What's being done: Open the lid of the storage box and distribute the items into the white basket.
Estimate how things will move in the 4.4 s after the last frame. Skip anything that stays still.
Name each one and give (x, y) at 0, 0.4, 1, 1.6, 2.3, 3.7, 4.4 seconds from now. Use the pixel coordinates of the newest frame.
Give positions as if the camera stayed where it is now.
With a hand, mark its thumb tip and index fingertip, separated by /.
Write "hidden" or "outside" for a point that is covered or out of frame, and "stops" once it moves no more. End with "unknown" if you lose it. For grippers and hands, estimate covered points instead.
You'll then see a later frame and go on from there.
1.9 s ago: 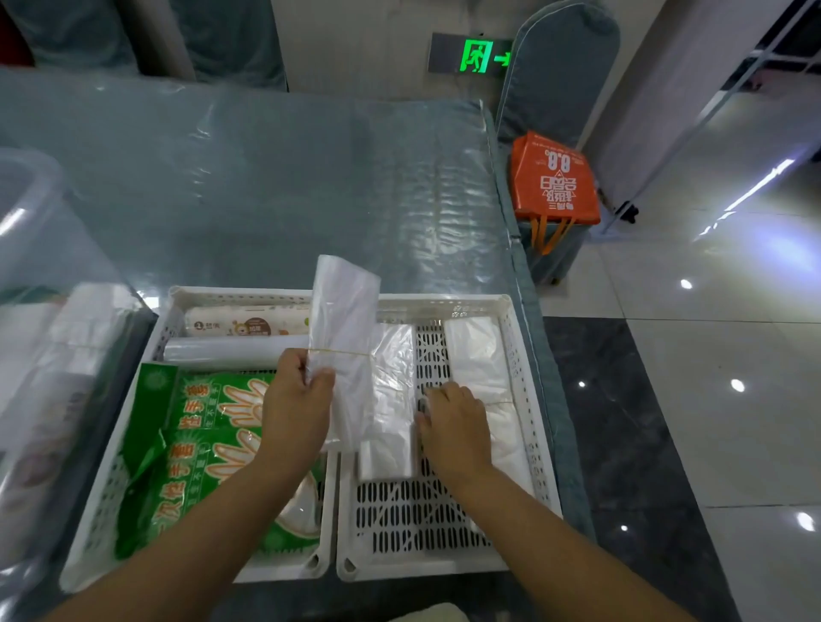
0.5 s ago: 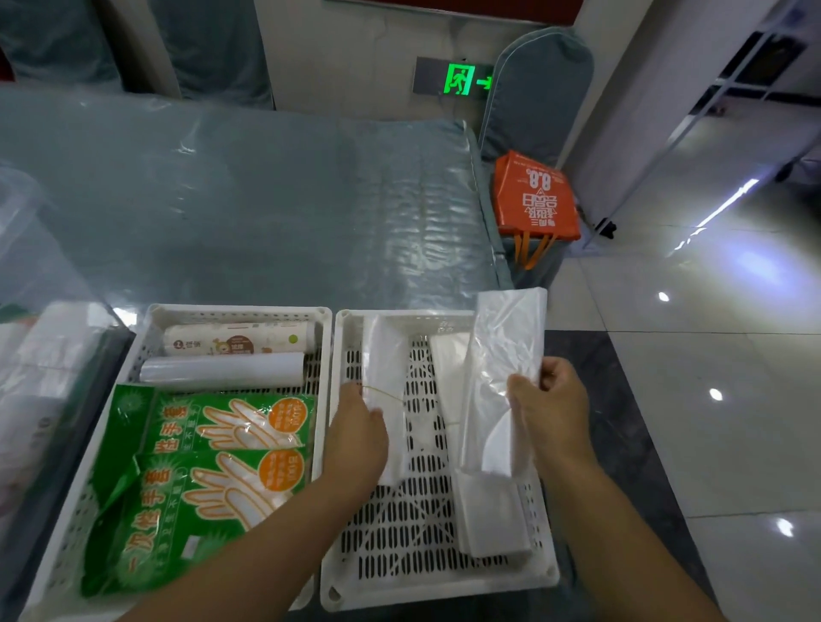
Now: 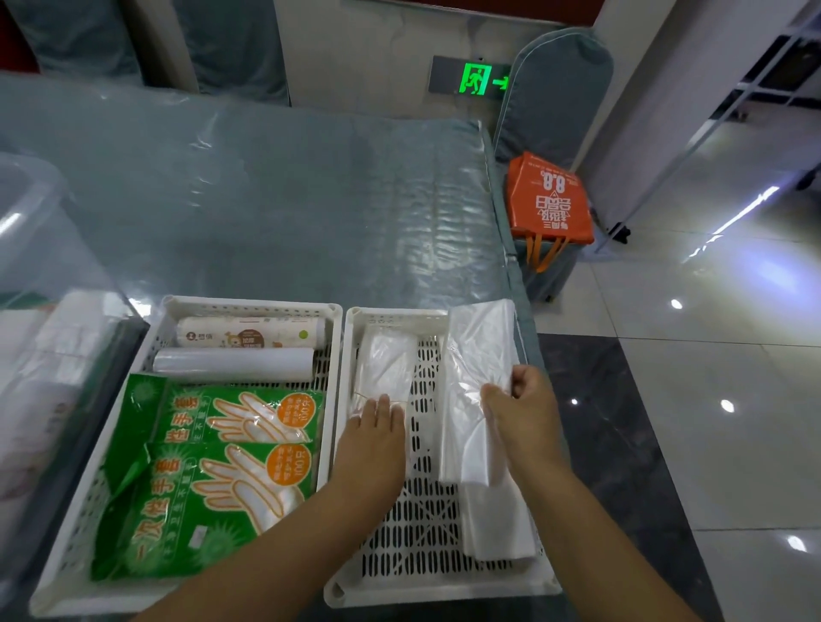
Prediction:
shiny folded pack of plastic bags: (472, 391) (392, 399) (381, 398) (373, 402) stops
long rubber-banded bundle of white bags: (15, 353) (15, 353) (15, 353) (15, 353) (15, 353) outside (285, 294)
left hand: (395, 445)/(396, 394) (354, 404)/(369, 379) (372, 454)/(367, 409) outside outside outside (143, 152)/(126, 126)
right hand: (486, 386)/(495, 376) (402, 390)/(408, 376) (390, 407)/(411, 379) (99, 358)/(82, 343) outside outside (303, 292)/(308, 285)

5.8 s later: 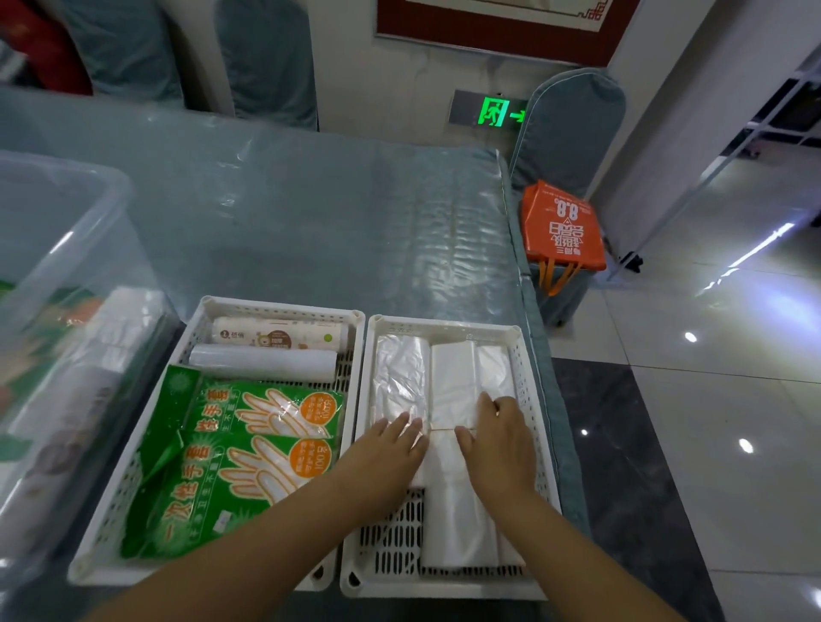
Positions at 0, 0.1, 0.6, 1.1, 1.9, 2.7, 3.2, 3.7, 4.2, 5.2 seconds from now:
long rubber-banded bundle of white bags: (455, 442) (453, 444) (431, 408) stops
white roll with printed label: (54, 462) (54, 462) (54, 462) (54, 462) (34, 472) outside (296, 318) (286, 305) (244, 334) (258, 349)
plain white plastic roll: (263, 363) (263, 363) (263, 363) (263, 363) (263, 363) (263, 363) (263, 363) (277, 368) (264, 383) (278, 393)
left hand: (402, 472)/(425, 425) (402, 467)/(410, 434) (3, 401)/(16, 372) outside outside outside (153, 384)/(167, 361) (269, 384)/(260, 339) (253, 413)/(257, 376) (258, 370)/(230, 320)
right hand: (458, 422)/(483, 392) (454, 411)/(469, 385) (161, 333)/(156, 328) outside (47, 420)/(36, 413) outside (325, 354)/(340, 309) (313, 336)/(324, 302) (295, 357)/(284, 320) (316, 358)/(319, 322)

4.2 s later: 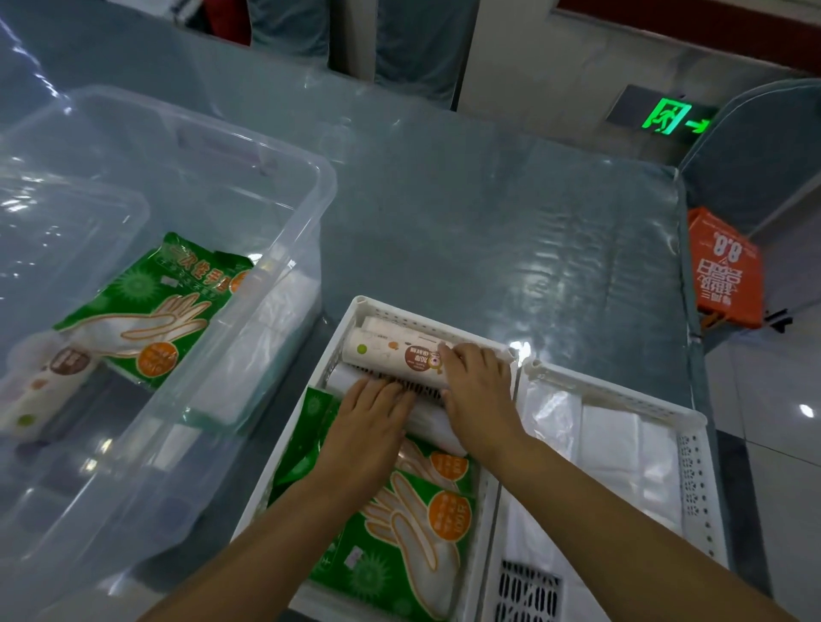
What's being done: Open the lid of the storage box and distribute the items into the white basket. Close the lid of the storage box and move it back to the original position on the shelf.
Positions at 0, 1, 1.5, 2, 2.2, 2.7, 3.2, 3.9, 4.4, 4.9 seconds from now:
white roll with printed label: (408, 360) (426, 384) (415, 381) (409, 386) stops
plain white plastic roll: (404, 407) (415, 420) (409, 416) (395, 414) stops
clear plastic box lid: (45, 250) (45, 250) (45, 250) (45, 250) (45, 250) (45, 250) (45, 250) (45, 250) (71, 310) (39, 266)
left hand: (396, 444)/(406, 403) (409, 399)/(389, 335) (423, 483)/(411, 400) (416, 532)/(414, 455) (417, 535)/(422, 455) (305, 449)/(290, 426) outside outside outside outside
right hand: (448, 394)/(443, 349) (471, 402)/(480, 360) (459, 418)/(467, 379) (460, 419)/(468, 382) (461, 424)/(467, 386) (386, 386)/(383, 379) outside outside outside outside

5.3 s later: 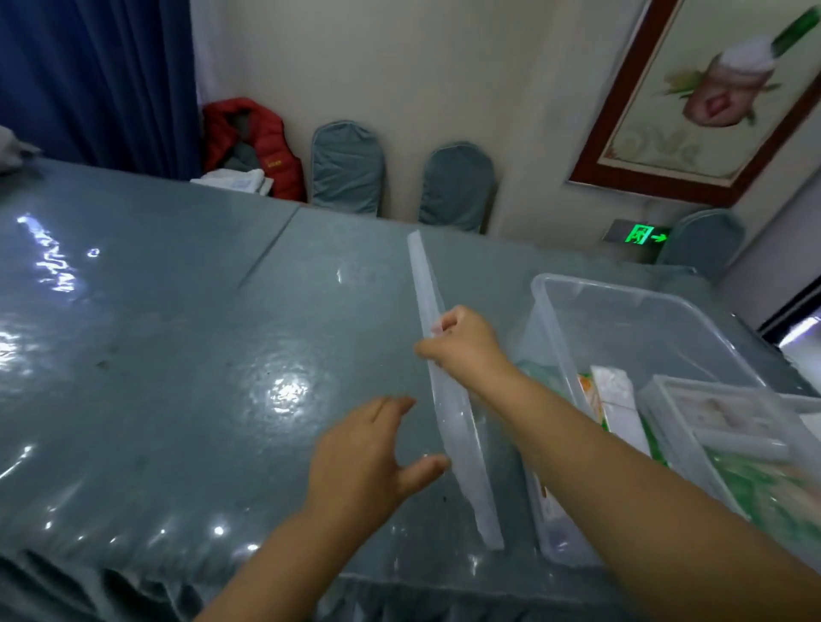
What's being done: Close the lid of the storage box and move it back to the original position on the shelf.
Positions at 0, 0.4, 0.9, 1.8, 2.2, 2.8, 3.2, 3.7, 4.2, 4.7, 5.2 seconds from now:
clear plastic box lid: (449, 385) (539, 339) (640, 397) (601, 396) (596, 401) (611, 416) (718, 384) outside outside outside outside
clear plastic storage box: (654, 417) (654, 417) (654, 417) (654, 417) (654, 417) (646, 440) (763, 413) outside outside outside outside
left hand: (451, 458)/(415, 400) (579, 532)/(561, 421) (782, 579)/(816, 508) (797, 600)/(820, 534) (661, 401)/(648, 369) (595, 351)/(590, 353) (755, 288)/(740, 290) outside outside outside outside
right hand: (417, 350)/(435, 336) (620, 290)/(630, 289) outside outside/(820, 444) (791, 398)/(806, 417) (786, 379)/(778, 399) outside outside unknown

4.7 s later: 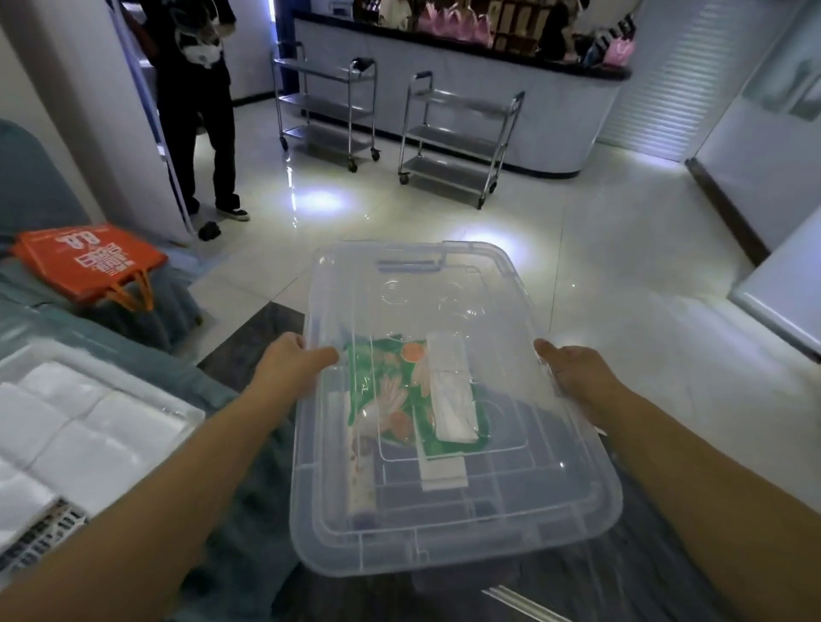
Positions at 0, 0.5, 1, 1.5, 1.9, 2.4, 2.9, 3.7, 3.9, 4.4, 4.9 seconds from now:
clear plastic box lid: (439, 391) (438, 270) (413, 204) (380, 142) (377, 120) (357, 99) (338, 80) (289, 58) (274, 51) (244, 51) (208, 43)
clear plastic storage box: (436, 421) (435, 303) (411, 231) (380, 168) (376, 141) (358, 118) (340, 98) (292, 74) (277, 68) (247, 66) (213, 57)
left hand: (336, 352)/(316, 354) (374, 247)/(367, 250) (366, 191)/(361, 198) (348, 132)/(339, 135) (348, 109)/(339, 112) (332, 92)/(323, 94) (317, 73)/(312, 74) (271, 59)/(271, 54) (257, 50)/(256, 47) (227, 46)/(222, 47) (191, 39)/(188, 37)
right hand: (537, 336)/(541, 368) (497, 239)/(501, 258) (448, 175)/(453, 193) (414, 127)/(419, 136) (404, 106)/(407, 119) (379, 87)/(383, 96) (359, 72)/(363, 82) (301, 54)/(307, 54) (287, 48)/(290, 52) (255, 45)/(260, 53) (219, 38)/(225, 45)

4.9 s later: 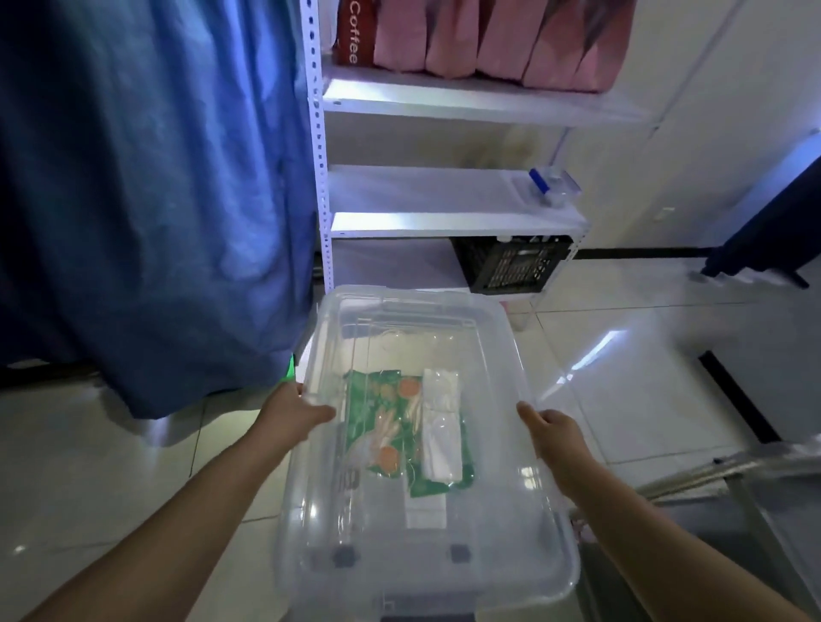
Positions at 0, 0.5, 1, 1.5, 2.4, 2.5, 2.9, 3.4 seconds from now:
clear plastic box lid: (421, 439) (418, 306) (412, 284) (396, 273) (390, 265) (390, 263) (392, 246) (386, 247)
clear plastic storage box: (418, 459) (417, 315) (413, 289) (398, 279) (392, 274) (392, 272) (394, 255) (388, 257)
left hand: (335, 409)/(320, 402) (361, 295)/(348, 293) (367, 287)/(355, 282) (358, 268)/(341, 268) (360, 295)/(350, 303) (361, 292)/(351, 300) (361, 260)/(355, 260) (355, 253)/(349, 254)
right hand: (519, 403)/(525, 436) (483, 292)/(493, 303) (457, 275)/(466, 280) (438, 261)/(444, 268) (441, 289)/(441, 297) (439, 293)/(441, 303) (432, 257)/(433, 261) (421, 255)/(424, 257)

